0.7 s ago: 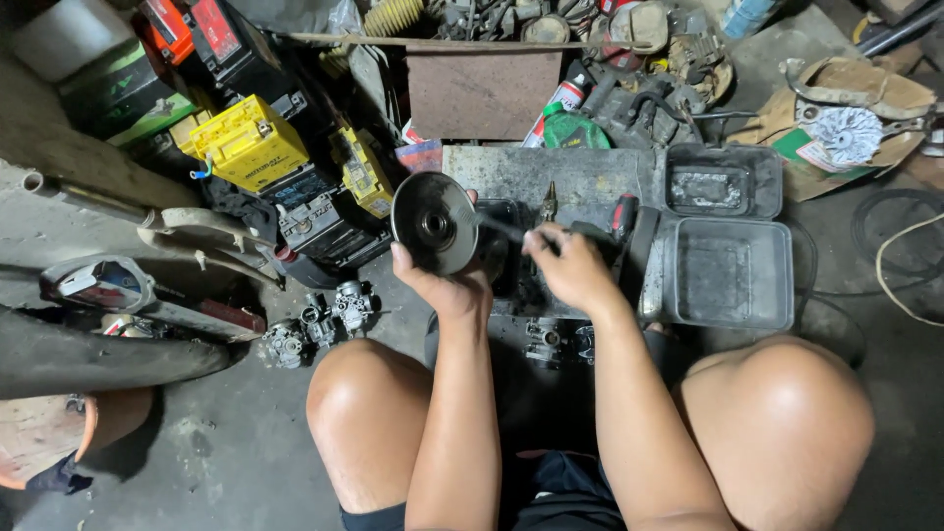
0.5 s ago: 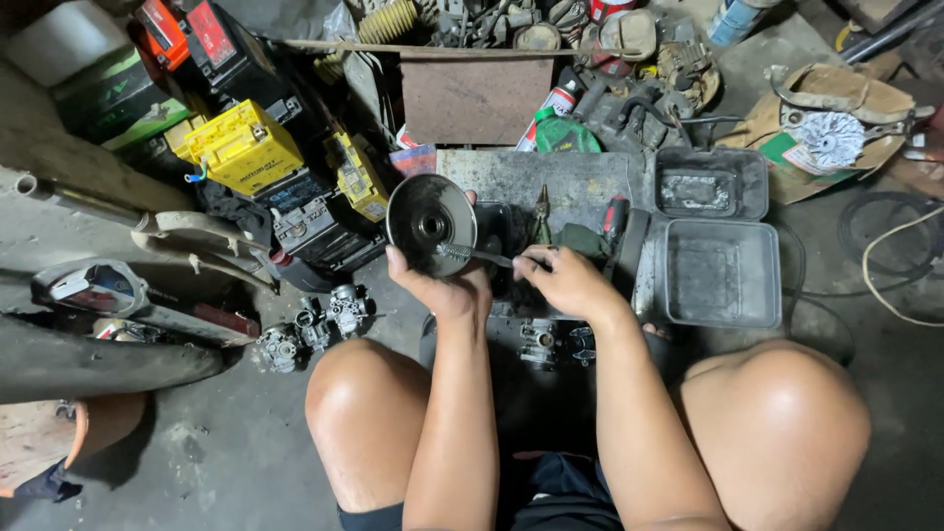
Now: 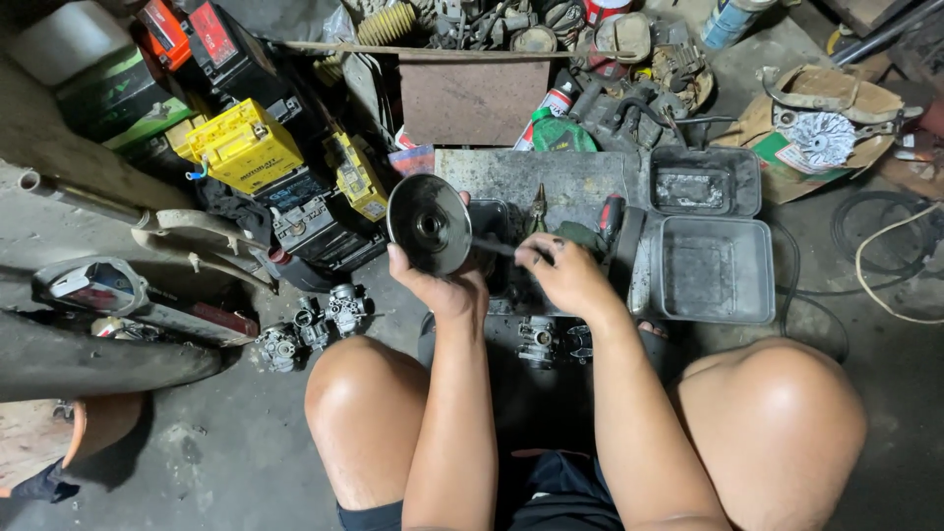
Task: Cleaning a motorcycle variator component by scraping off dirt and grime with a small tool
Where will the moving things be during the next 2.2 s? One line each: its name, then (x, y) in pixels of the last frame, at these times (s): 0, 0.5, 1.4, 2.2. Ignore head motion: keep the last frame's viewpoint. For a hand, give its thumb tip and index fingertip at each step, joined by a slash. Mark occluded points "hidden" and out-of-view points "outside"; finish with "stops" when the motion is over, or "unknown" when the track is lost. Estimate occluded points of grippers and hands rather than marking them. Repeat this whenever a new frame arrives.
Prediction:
small dark-handled wire brush: (499, 248) (506, 237) (503, 249) (536, 243)
left hand: (386, 247)/(404, 205) (388, 247)/(411, 200) (381, 245)/(403, 198) (390, 243)/(423, 194)
right hand: (522, 252)/(519, 261) (526, 245)/(528, 252) (525, 253)/(523, 265) (541, 222)/(539, 234)

